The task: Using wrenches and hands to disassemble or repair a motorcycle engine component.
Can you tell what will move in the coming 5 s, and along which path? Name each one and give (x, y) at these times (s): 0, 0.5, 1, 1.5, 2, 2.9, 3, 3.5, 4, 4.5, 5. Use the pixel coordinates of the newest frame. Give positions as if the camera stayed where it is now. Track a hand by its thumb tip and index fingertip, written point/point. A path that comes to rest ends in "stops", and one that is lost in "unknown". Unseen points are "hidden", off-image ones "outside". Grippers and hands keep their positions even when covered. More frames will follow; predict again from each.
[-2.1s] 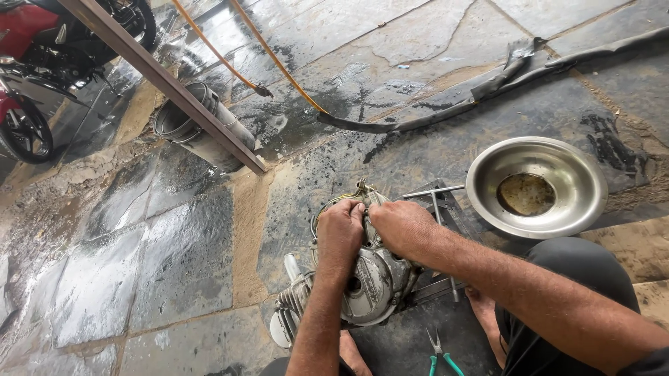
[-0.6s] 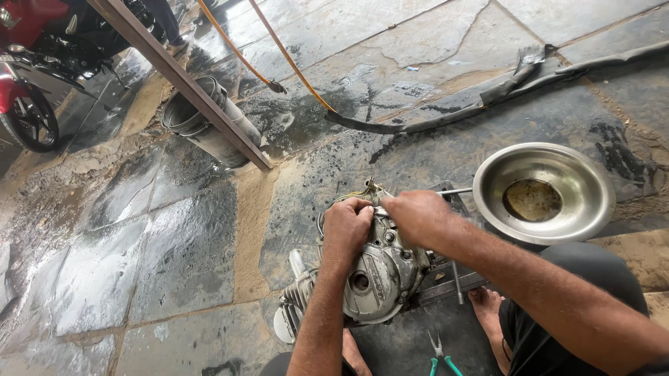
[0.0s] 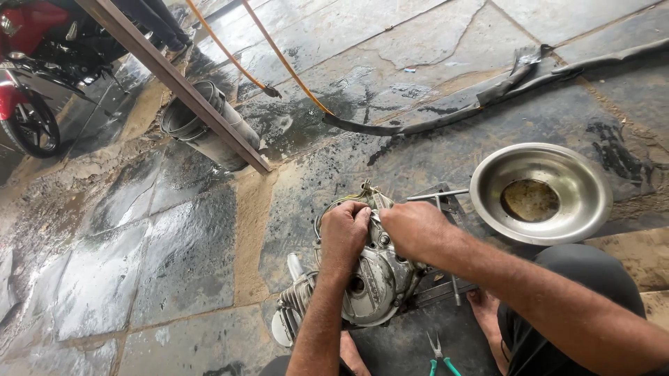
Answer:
silver ring spanner: (416, 236) (398, 170) (411, 245) (388, 166) (412, 233) (411, 244) (412, 245) (414, 240) (389, 161) (415, 240) (402, 167)
right hand: (404, 236)/(400, 227) (387, 189)/(384, 187) (400, 239)/(394, 225) (379, 182)/(377, 181) (403, 234)/(397, 224) (397, 237)/(398, 225) (397, 235)/(397, 225) (393, 236)/(397, 226) (380, 179)/(378, 178) (403, 236)/(401, 227) (389, 177)/(389, 178)

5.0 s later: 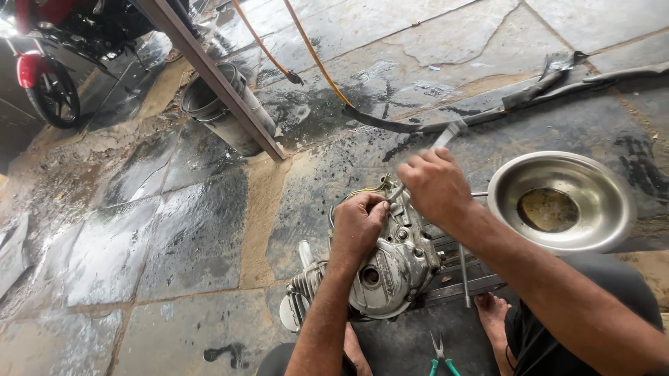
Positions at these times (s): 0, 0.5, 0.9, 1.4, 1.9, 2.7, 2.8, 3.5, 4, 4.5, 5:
silver ring spanner: (424, 164) (429, 241) (413, 162) (427, 243) (427, 177) (390, 163) (385, 153) (424, 248) (424, 172) (432, 233) (432, 183)
right hand: (410, 173)/(409, 174) (421, 239)/(418, 232) (407, 180)/(404, 176) (420, 241)/(417, 231) (410, 195)/(410, 190) (388, 180)/(386, 181) (384, 180)/(384, 180) (399, 226)/(401, 236) (409, 193)/(409, 194) (405, 223)/(410, 225) (410, 202)/(409, 204)

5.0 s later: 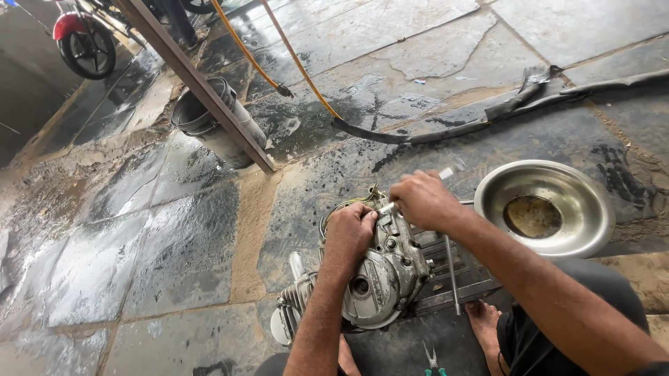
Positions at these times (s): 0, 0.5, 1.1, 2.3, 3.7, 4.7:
silver ring spanner: (419, 189) (424, 231) (413, 252) (408, 255) (401, 177) (418, 226)
right hand: (399, 208)/(398, 210) (392, 235)/(396, 235) (386, 236)/(391, 232) (385, 233)/(384, 236) (394, 207)/(388, 207) (389, 222)/(390, 226)

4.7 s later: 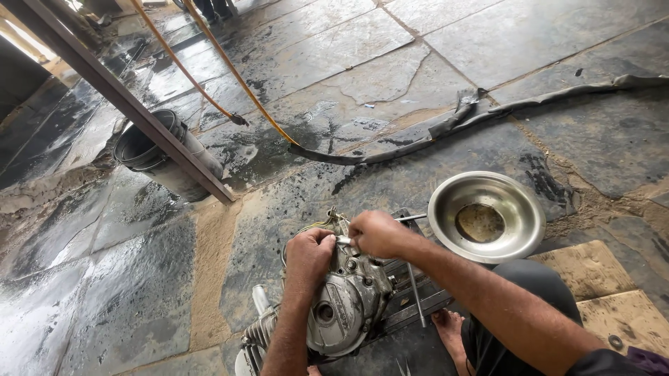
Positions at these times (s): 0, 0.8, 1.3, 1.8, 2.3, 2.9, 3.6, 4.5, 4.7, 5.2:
silver ring spanner: (380, 244) (377, 274) (364, 195) (376, 273) (358, 190) (379, 240) (377, 273) (379, 257) (381, 228) (374, 236)
right hand: (353, 242)/(354, 246) (349, 251)/(350, 253) (351, 220)/(348, 222) (349, 254)/(353, 251) (355, 217)/(345, 219) (351, 242)/(352, 244) (355, 260)/(354, 248) (362, 252)/(356, 245) (353, 235)/(347, 231) (354, 239)/(352, 238)

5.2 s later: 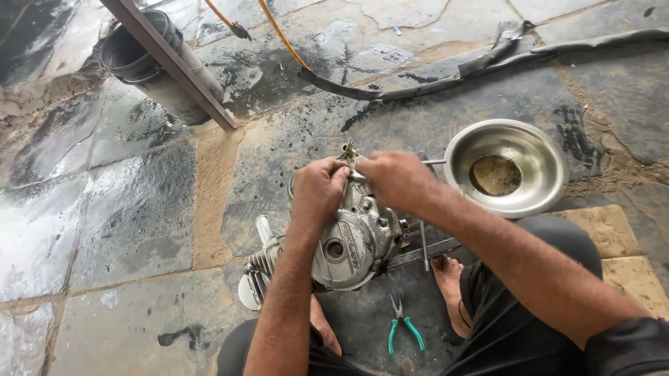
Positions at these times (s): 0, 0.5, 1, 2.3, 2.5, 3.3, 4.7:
silver ring spanner: (393, 180) (388, 132) (397, 203) (391, 202) (394, 203) (386, 126) (401, 200)
left hand: (344, 167)/(345, 165) (351, 171)/(350, 174) (354, 172)/(355, 169) (347, 166)/(347, 164) (351, 173)/(353, 170) (351, 173)/(352, 172) (329, 175)/(329, 173)
right hand: (371, 181)/(369, 179) (370, 159)/(368, 162) (383, 199)/(380, 192) (370, 188)/(366, 183) (375, 192)/(375, 193) (365, 160)/(364, 162) (372, 202)/(374, 187)

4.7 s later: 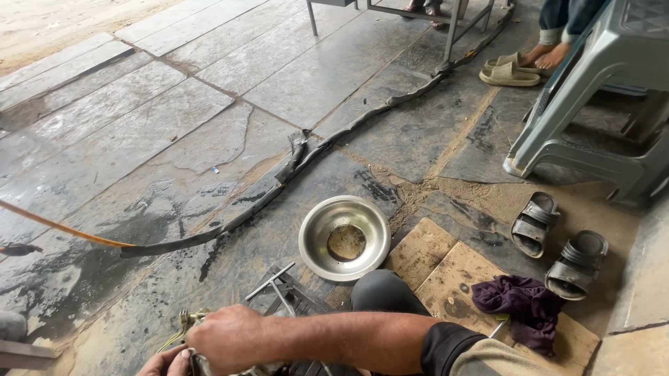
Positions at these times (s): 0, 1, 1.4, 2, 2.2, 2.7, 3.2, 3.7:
silver ring spanner: (240, 343) (236, 312) (230, 310) (186, 293) (218, 306) (244, 331) (169, 295) (242, 351)
left hand: (181, 349)/(181, 346) (171, 353)/(173, 351) (164, 356)/(168, 350) (172, 358)/(174, 362) (164, 359)/(167, 356) (170, 357)/(170, 356) (171, 361)/(174, 367) (169, 361)/(175, 359)
right hand: (211, 366)/(209, 348) (212, 343)/(204, 340) (198, 331)/(195, 332) (188, 326)/(185, 336) (195, 333)/(192, 333) (210, 351)/(210, 348) (175, 341)/(172, 339) (206, 358)/(209, 355)

